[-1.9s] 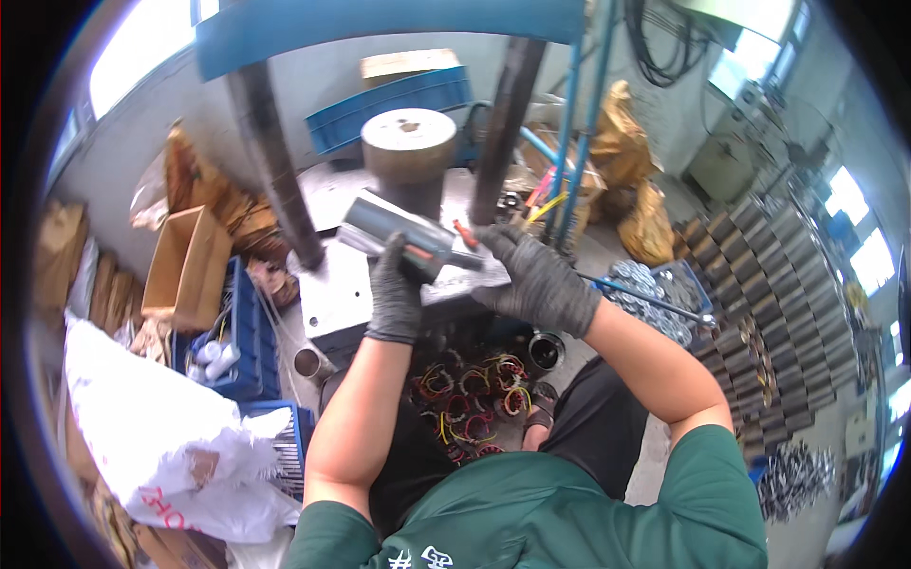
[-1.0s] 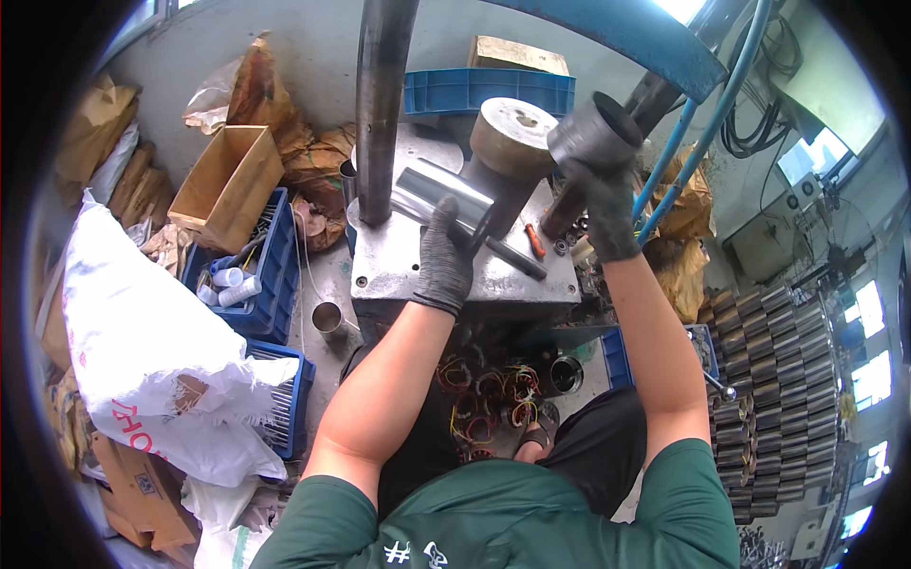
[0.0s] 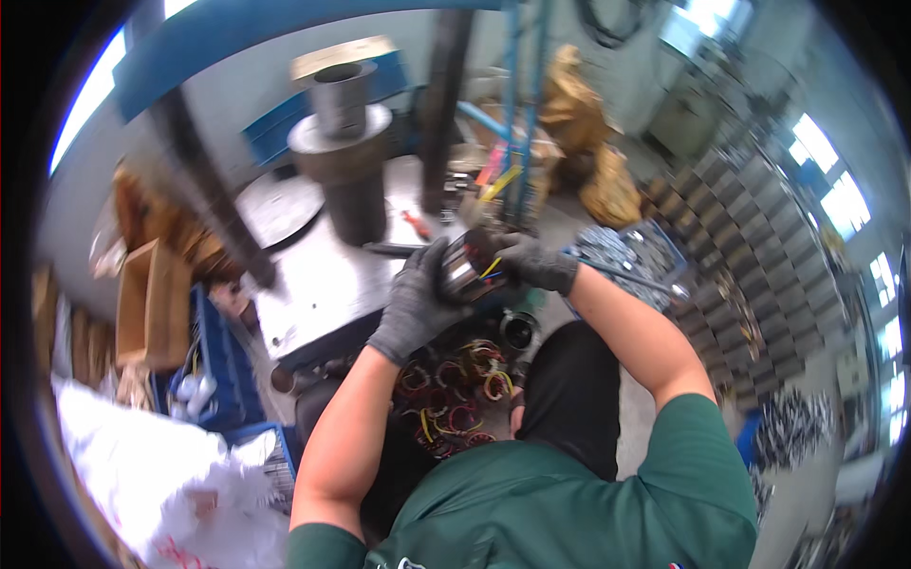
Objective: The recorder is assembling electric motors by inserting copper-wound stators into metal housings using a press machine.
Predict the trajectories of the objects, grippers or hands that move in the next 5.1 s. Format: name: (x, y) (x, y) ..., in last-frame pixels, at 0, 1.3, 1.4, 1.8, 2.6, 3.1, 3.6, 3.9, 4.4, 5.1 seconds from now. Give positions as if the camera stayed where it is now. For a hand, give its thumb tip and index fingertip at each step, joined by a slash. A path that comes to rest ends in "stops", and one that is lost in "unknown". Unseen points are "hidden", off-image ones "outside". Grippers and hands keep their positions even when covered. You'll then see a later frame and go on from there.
shiny steel housing with fitted stator: (473, 266) (641, 385) (649, 374) (662, 350) hidden hidden hidden hidden hidden hidden
copper-wound stator with coloured leads: hidden hidden hidden hidden hidden hidden hidden (461, 331) (444, 287) (441, 290)
left hand: (455, 293)/(446, 242) (421, 378)/(423, 358) (416, 378)/(419, 357) (390, 390)/(393, 370) (433, 352)/(435, 329) (440, 325)/(442, 297) (443, 316)/(442, 290) (422, 293)/(425, 264) (462, 317)/(425, 250) (446, 300)/(418, 264)
right hand: (484, 261)/(463, 252) (636, 386)/(633, 387) (643, 377)/(641, 377) (650, 345)/(642, 348) (603, 300)/(598, 296) (456, 361)/(444, 348) (438, 366)/(432, 353) (471, 329)/(459, 310) (486, 257)/(465, 255) (457, 289)/(456, 265)

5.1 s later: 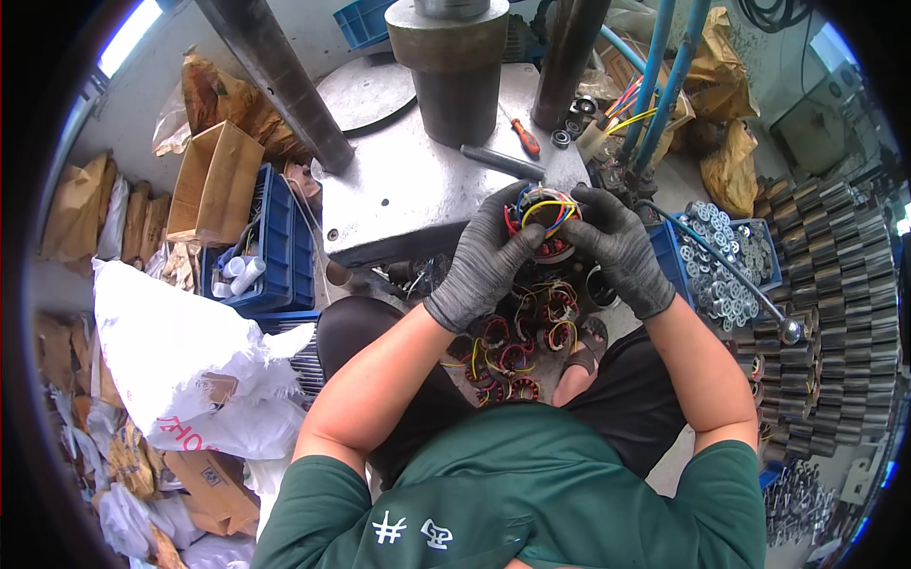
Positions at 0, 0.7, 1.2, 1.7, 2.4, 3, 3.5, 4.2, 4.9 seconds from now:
copper-wound stator with coloured leads: (545, 222) (554, 232) (576, 242) (560, 236) (560, 170) outside outside stops
shiny steel motor housing: hidden hidden hidden hidden hidden hidden hidden (371, 479) (378, 445)
left hand: (549, 236)/(526, 184) (548, 258)/(538, 191) (552, 279)/(577, 223) (560, 290)/(532, 186) (542, 217)/(525, 114) outside outside (303, 262)/(284, 234) (400, 449)/(381, 420)
right hand: (565, 228)/(570, 198) (561, 232)/(570, 190) (580, 238)/(587, 192) (605, 214)/(590, 186) (595, 184)/(578, 165) (543, 209)/(528, 184) (539, 225)/(524, 199) (630, 236)/(609, 205) (790, 296)/(796, 276)

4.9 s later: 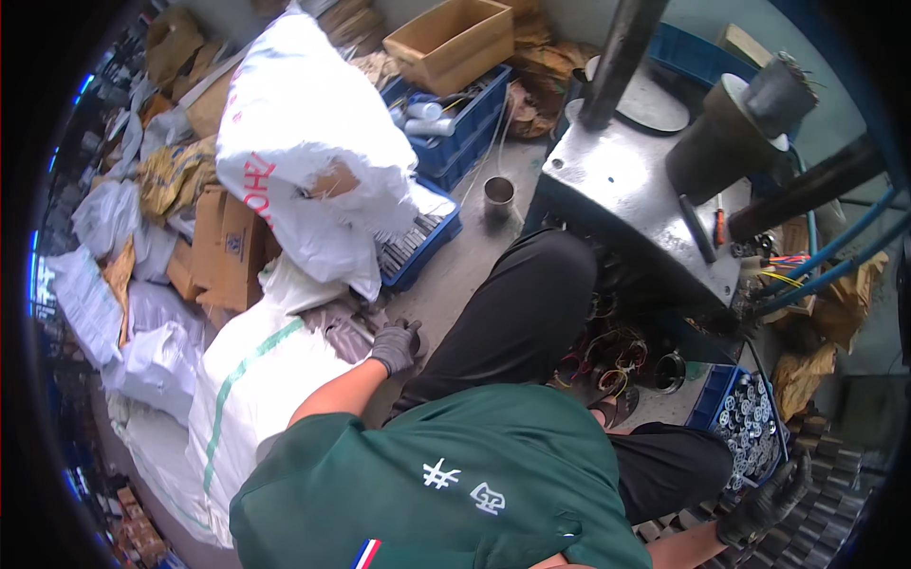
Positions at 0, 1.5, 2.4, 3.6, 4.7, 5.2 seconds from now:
shiny steel motor housing: (406, 341) hidden hidden hidden (825, 70) (827, 75)
press lever with ball knob: (764, 391) (798, 359) (798, 356) (796, 376) (742, 408) (744, 407)
left hand: (412, 360)/(417, 325) (805, 153)/(828, 89) (775, 83)/(764, 21) (804, 61)/(774, 16) (795, 110)/(765, 53) (803, 115)/(769, 53)
right hand: (790, 467)/(805, 455) (860, 365)/(870, 365) (859, 360)/(870, 361) (859, 360)/(872, 358) (710, 465)/(715, 471) (715, 465)/(719, 472)

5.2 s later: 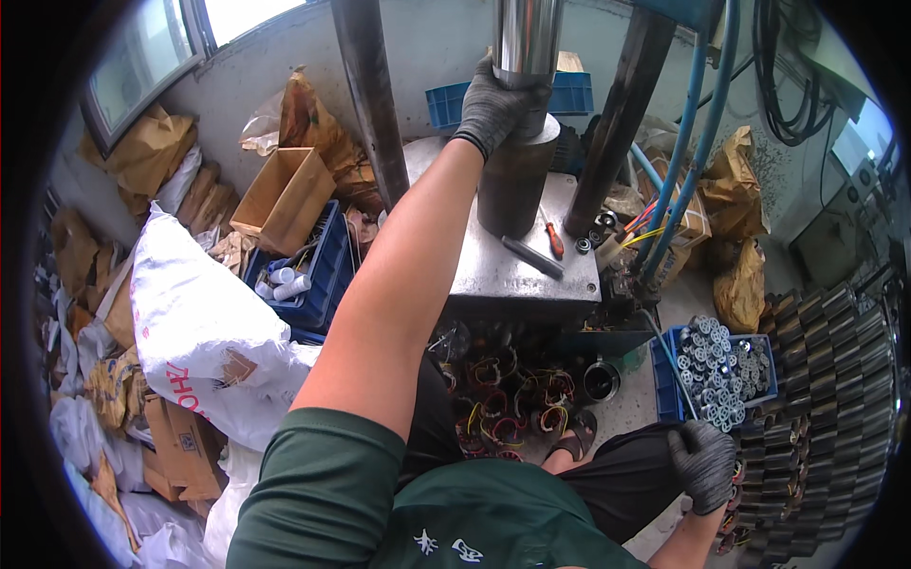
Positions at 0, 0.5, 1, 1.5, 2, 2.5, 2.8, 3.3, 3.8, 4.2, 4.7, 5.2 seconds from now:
shiny steel motor housing: (525, 41) (525, 49) (524, 51) (523, 49) (528, 55) (526, 63) (522, 66) (523, 71) stops
press lever with ball knob: (675, 370) (674, 369) (677, 358) (705, 305) (671, 367) (673, 366) (674, 365) (675, 365) (679, 356) stops
left hand: (558, 91)/(509, 58) (556, 90)/(507, 61) (544, 86)/(504, 63) (541, 92)/(505, 60) (530, 48)/(532, 51) (539, 85)/(506, 70) (540, 89)/(504, 71) (538, 87)/(515, 72) (542, 98)/(519, 86) (539, 100)/(511, 86) stops
right hand: (674, 436)/(684, 438) (676, 434)/(686, 439) (690, 423)/(694, 414) (753, 253)/(754, 242) (671, 440)/(676, 435) (681, 429)/(687, 431) (679, 428)/(687, 431) (683, 429)/(690, 430) (696, 422)/(695, 402) (690, 432)/(687, 420) (689, 430)/(687, 415) (692, 428)/(689, 412)

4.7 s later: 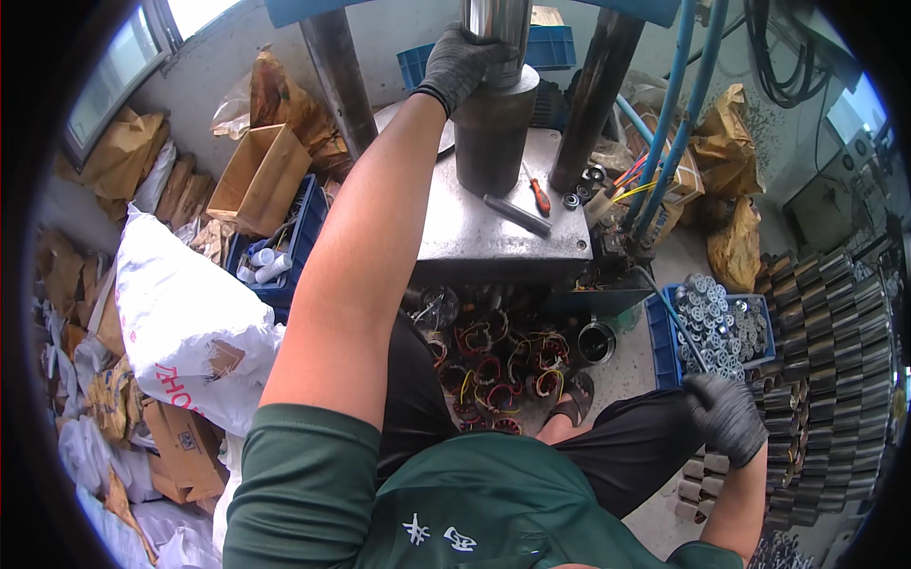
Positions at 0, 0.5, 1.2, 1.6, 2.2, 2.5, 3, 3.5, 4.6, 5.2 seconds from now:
dull grey steel sleeve: (503, 75) (503, 75) (503, 75) (503, 75) hidden hidden hidden hidden (517, 202) (511, 56)
shiny steel motor housing: (497, 27) (498, 30) (498, 32) (497, 32) (501, 38) (499, 41) (464, 44) (433, 177) (402, 171) (439, 166)
press lever with ball knob: (679, 323) (680, 321) (680, 325) (681, 321) (704, 294) (722, 251) (704, 247) (704, 322) stops
left hand: (514, 51)/(489, 44) (516, 58)/(488, 48) (516, 58)/(489, 50) (517, 57)/(489, 49) (522, 55)/(492, 38) (523, 51)/(476, 30) (488, 80)/(459, 47) (430, 176)/(442, 161) (398, 167)/(427, 160) (442, 171)/(447, 163)
right hand: (690, 397)/(688, 380) (694, 394)/(690, 377) (691, 398)/(687, 384) (693, 398)/(689, 380) (760, 289)/(756, 274) (762, 167)/(766, 166) (735, 142)/(763, 143) (728, 301)/(743, 289) (537, 228)/(542, 193) (493, 83)/(535, 55)

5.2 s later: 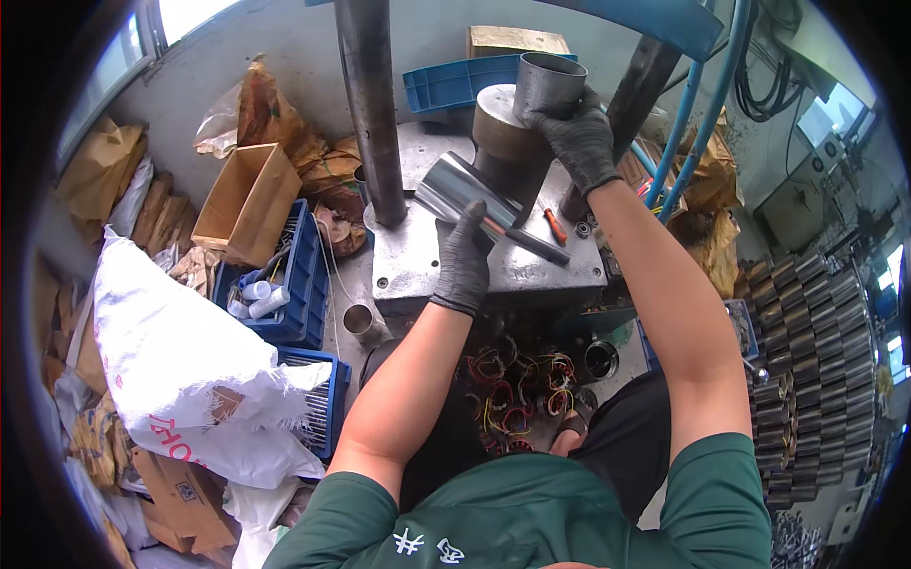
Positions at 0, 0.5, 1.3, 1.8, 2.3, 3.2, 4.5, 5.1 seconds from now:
shiny steel motor housing: (467, 196) (529, 210) (648, 431) (648, 510) (640, 508) (691, 526) hidden hidden
left hand: (474, 202)/(470, 192) (553, 243)/(516, 195) (523, 296)/(525, 264) (494, 379)/(509, 368) (455, 364)/(463, 353) (480, 364)/(489, 350) (447, 223)/(426, 217) (538, 234)/(528, 221)
right hand: (525, 113)/(561, 86) (563, 191)/(557, 181) (649, 434)/(647, 436) (644, 515)/(640, 515) (641, 520)/(635, 521) (678, 522)/(678, 521) (574, 359)/(568, 347) (550, 370)/(546, 354)

